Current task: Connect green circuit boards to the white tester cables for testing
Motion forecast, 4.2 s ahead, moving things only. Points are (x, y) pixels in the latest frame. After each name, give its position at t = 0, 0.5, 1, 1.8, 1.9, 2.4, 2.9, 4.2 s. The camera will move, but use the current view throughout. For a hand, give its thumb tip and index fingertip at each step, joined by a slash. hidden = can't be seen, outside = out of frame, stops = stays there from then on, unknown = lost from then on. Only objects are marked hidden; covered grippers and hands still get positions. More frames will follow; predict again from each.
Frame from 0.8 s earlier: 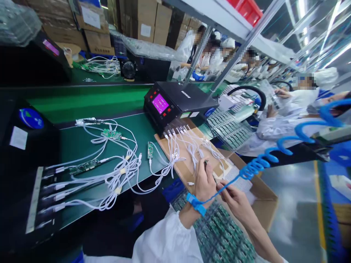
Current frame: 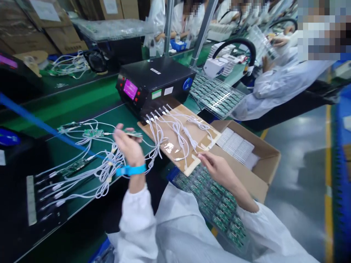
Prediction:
green circuit board: (133, 134) (92, 150) (109, 151) (106, 146) (107, 146) (108, 147) (111, 146) (130, 147)
left hand: (122, 128)/(130, 124) (87, 144)/(92, 141) (100, 140)/(104, 138) (92, 136)/(98, 132) (92, 136)/(98, 132) (97, 139)/(98, 132) (104, 140)/(99, 135) (127, 141)/(123, 139)
right hand: (196, 154)/(193, 155) (154, 170)/(154, 162) (124, 158)/(125, 153) (127, 159)/(124, 161) (127, 158)/(124, 160) (128, 156)/(125, 160) (132, 145)/(129, 138) (128, 137)/(124, 136)

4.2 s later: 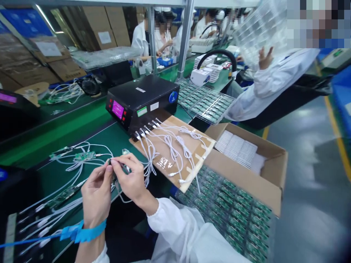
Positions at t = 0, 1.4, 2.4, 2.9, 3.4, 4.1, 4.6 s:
green circuit board: (114, 171) (129, 151) (88, 148) (112, 178) (118, 184) (119, 183) (112, 168)
white tester cable: (148, 162) (143, 176) (147, 161) (147, 165) (148, 166) (148, 165) hidden
left hand: (110, 165)/(109, 163) (124, 140)/(134, 146) (72, 144)/(83, 140) (119, 171)/(123, 176) (131, 180)/(124, 179) (132, 182)/(126, 177) (128, 161)/(119, 159)
right hand: (111, 161)/(107, 160) (135, 146)/(138, 147) (129, 167)/(126, 170) (153, 131)/(149, 139) (147, 138)/(146, 141) (146, 137)/(145, 140) unknown

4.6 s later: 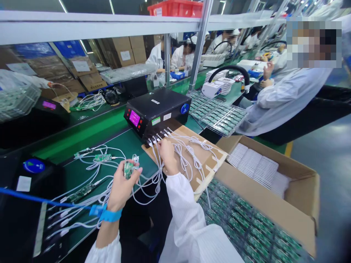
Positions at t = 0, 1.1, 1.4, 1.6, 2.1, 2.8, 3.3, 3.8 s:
green circuit board: (129, 170) (171, 169) (173, 169) (172, 169) (172, 169) (178, 169) (176, 170) (181, 172)
white tester cable: (181, 155) (182, 155) (184, 154) (185, 153) (185, 153) (185, 149) (180, 150) (182, 150)
left hand: (143, 166)/(135, 163) (167, 164)/(161, 161) (166, 170)/(159, 167) (165, 169)/(159, 167) (168, 172)/(159, 168) (177, 172)/(167, 169) (173, 169)/(171, 169) (177, 169)/(175, 168)

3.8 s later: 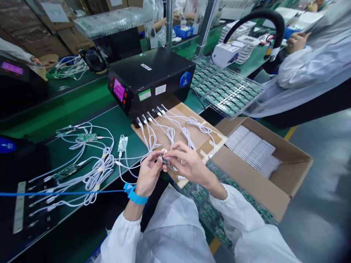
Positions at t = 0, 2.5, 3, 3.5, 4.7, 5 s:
bunch of green circuit boards: hidden outside outside outside (90, 163) (97, 159)
white tester cable: (151, 139) (151, 139) (151, 139) (151, 139) (154, 155) (155, 152)
right hand: (169, 159)/(163, 159) outside outside outside (124, 168)/(115, 159) (121, 163)/(118, 159)

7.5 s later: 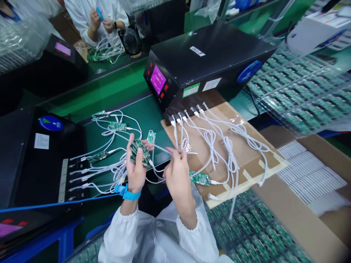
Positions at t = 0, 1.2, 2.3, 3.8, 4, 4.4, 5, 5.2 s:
bunch of green circuit boards: (139, 152) (154, 149) (154, 147) (130, 160) (139, 164) (173, 180) (209, 186) (219, 180)
green circuit board: (144, 156) (160, 141) (159, 141) (158, 137) (155, 140) stops
white tester cable: (184, 142) (187, 141) (186, 141) (183, 149) (181, 156) stops
white tester cable: (231, 155) (231, 155) (231, 155) (231, 155) (231, 155) (231, 155) (237, 155) (240, 154)
thin white stick: (233, 207) (233, 207) (233, 207) (233, 207) (233, 207) (233, 207) (246, 208) (276, 222)
left hand: (140, 147)/(131, 134) (160, 143)/(158, 132) (160, 144)/(162, 133) (125, 145)/(128, 135) (141, 156)/(140, 142) (183, 172)/(172, 151) (227, 182)/(198, 150) (240, 178)/(210, 146)
right hand: (174, 162)/(166, 150) (167, 139)/(166, 138) (165, 139)/(163, 137) (160, 142)/(155, 135) (173, 161)/(166, 147) (252, 209)/(229, 193) (254, 202)/(242, 195) (251, 200)/(250, 192)

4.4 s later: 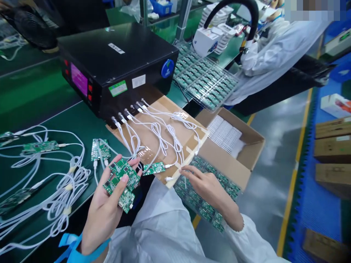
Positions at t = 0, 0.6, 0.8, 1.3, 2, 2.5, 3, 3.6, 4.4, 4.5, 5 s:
bunch of green circuit boards: (122, 183) (155, 173) (161, 165) (159, 164) (161, 160) (154, 160) (155, 160) (159, 163) (167, 169) stops
white tester cable: (175, 140) (180, 138) (181, 137) (180, 137) (177, 138) (175, 136) (177, 138) (178, 137) (176, 132) stops
thin white stick: (185, 182) (192, 175) (208, 175) (205, 178) (202, 178) (195, 179) (194, 177) (216, 161) (179, 159) (180, 159) (182, 162)
left hand: (128, 172)/(120, 154) (164, 164)/(144, 145) (171, 157)/(151, 138) (166, 155)/(150, 139) (163, 154)/(160, 143) (158, 152)/(158, 139) (155, 153)/(149, 139) (163, 155)/(155, 139) (173, 155)/(174, 152) (173, 155)/(174, 153) (176, 155)/(177, 154)
right hand: (194, 175)/(178, 171) (193, 170)/(184, 168) (189, 169)/(186, 164) (183, 170)/(181, 165) (183, 168)/(181, 166) (179, 168)/(177, 166) (177, 163)/(173, 161) (229, 154)/(209, 153) (182, 150)/(176, 152) (183, 151)/(177, 153) (186, 150)/(181, 154)

